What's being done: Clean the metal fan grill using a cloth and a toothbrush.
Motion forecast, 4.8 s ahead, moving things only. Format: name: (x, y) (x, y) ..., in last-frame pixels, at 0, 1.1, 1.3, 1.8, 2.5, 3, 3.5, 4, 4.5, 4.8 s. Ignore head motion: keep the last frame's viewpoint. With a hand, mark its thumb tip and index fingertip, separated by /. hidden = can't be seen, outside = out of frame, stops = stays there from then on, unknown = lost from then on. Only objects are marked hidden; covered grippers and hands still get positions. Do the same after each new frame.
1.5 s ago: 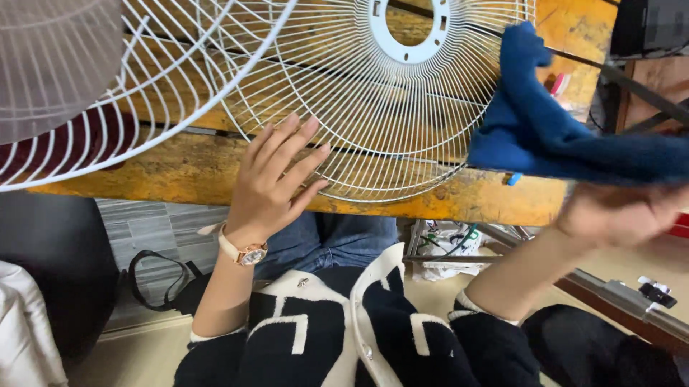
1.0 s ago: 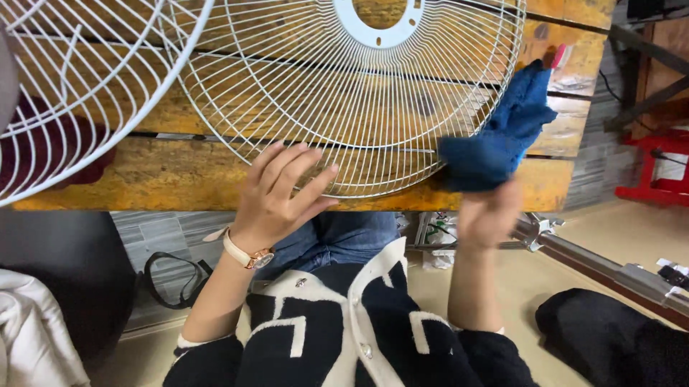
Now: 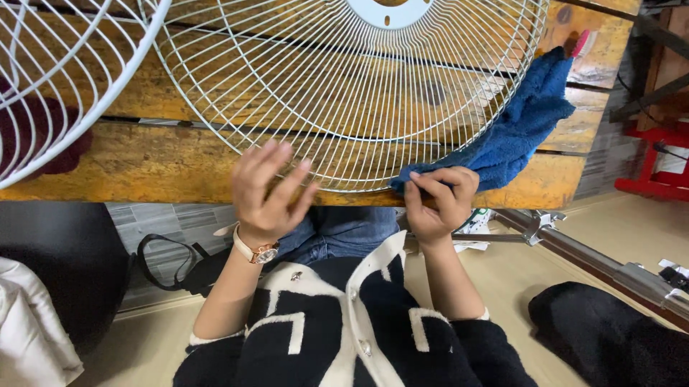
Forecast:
blue cloth: (512, 134) (477, 128) stops
blue and pink toothbrush: (579, 49) (575, 70) (571, 87) (406, 201) (414, 199) (405, 195) (400, 192) (396, 188) (410, 186) (429, 181)
left hand: (318, 178)/(310, 160) (313, 171)/(299, 149) (309, 172)/(298, 156) stops
right hand: (406, 178)/(412, 175) (537, 139)/(559, 117) (563, 142)/(565, 126) (417, 209)/(421, 206) (434, 206)/(440, 209) (421, 202)/(432, 201) (414, 199)/(425, 195) (412, 194)/(425, 188) (427, 194)/(438, 186) (448, 192)/(458, 182)

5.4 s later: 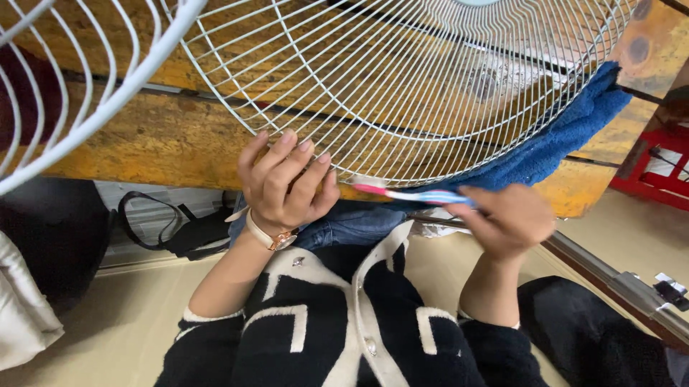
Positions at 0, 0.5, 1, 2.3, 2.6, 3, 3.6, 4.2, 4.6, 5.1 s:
blue and pink toothbrush: (439, 197) (464, 179) (479, 169) (442, 131) (448, 122) (480, 93) (447, 106) (498, 94) (455, 106) (443, 114)
left hand: (335, 172)/(331, 155) (320, 177)/(327, 154) (314, 170)/(319, 167) (341, 161)/(275, 102) (338, 156)/(272, 99) (342, 154)/(275, 99) (348, 156)/(280, 101) (340, 154)/(275, 103) stops
right hand: (446, 200)/(463, 191) (478, 180)/(488, 173) (500, 203)/(520, 185) (432, 138)/(510, 92) (447, 120)/(465, 91) (505, 72)/(496, 66) (437, 88)/(433, 112) (526, 64)/(510, 64) (445, 92)/(438, 104) (423, 103)/(425, 116)

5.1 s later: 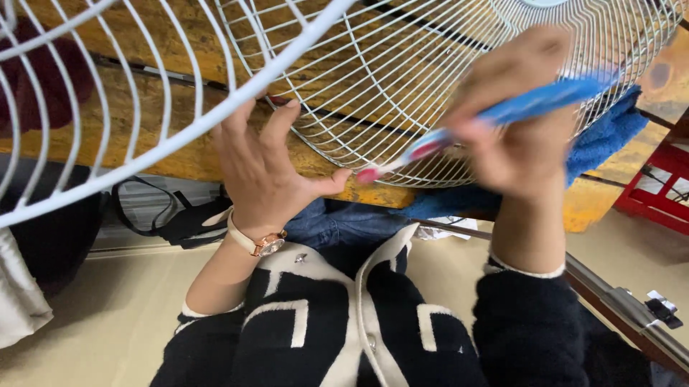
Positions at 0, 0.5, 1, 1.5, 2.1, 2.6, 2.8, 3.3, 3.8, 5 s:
blue and pink toothbrush: (468, 127) (476, 128) (477, 124) (462, 167) (526, 126) (539, 128) (505, 157) (481, 155) (477, 154) (511, 162)
right hand: (449, 115)/(449, 127) (466, 113)/(480, 104) (474, 107)/(461, 119) (446, 171)/(442, 166) (557, 117)/(532, 113) (584, 126)/(557, 112) (503, 141)/(605, 123) (474, 146)/(469, 151) (469, 147)/(462, 149) (510, 161)/(507, 158)

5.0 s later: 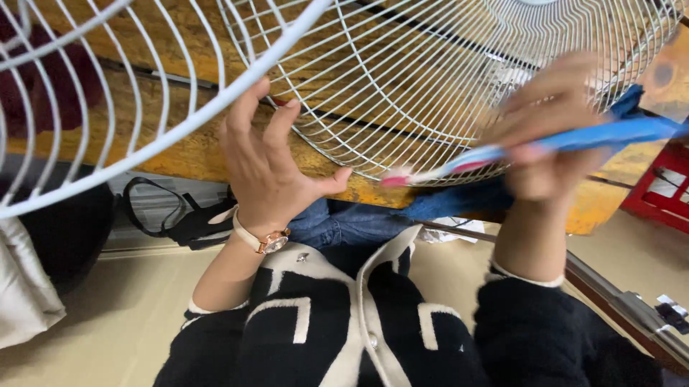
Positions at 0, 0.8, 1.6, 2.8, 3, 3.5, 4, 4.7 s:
blue and pink toothbrush: (511, 152) (484, 159) (481, 160) (509, 150) (532, 145) (556, 144) (537, 144) (483, 162)
right hand: (511, 150)/(507, 148) (472, 161)/(469, 156) (459, 163)/(463, 159) (497, 148)/(490, 148) (545, 142)/(527, 137) (594, 160)/(558, 135) (554, 141)/(531, 133) (461, 168)/(464, 167)

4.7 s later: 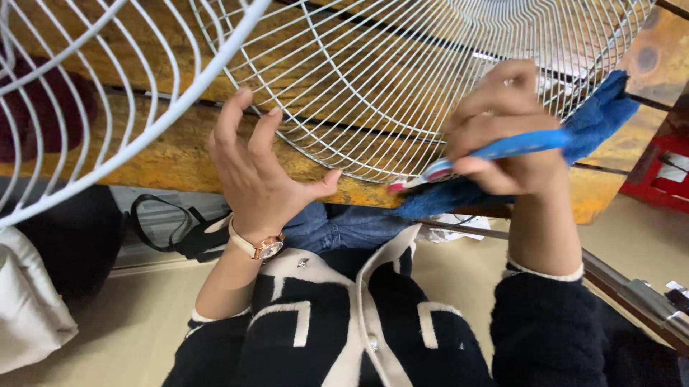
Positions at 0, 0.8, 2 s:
blue and pink toothbrush: (468, 160) (499, 154) (511, 156)
right hand: (447, 167)/(451, 166) (484, 156)/(481, 155) (492, 154)/(493, 156)

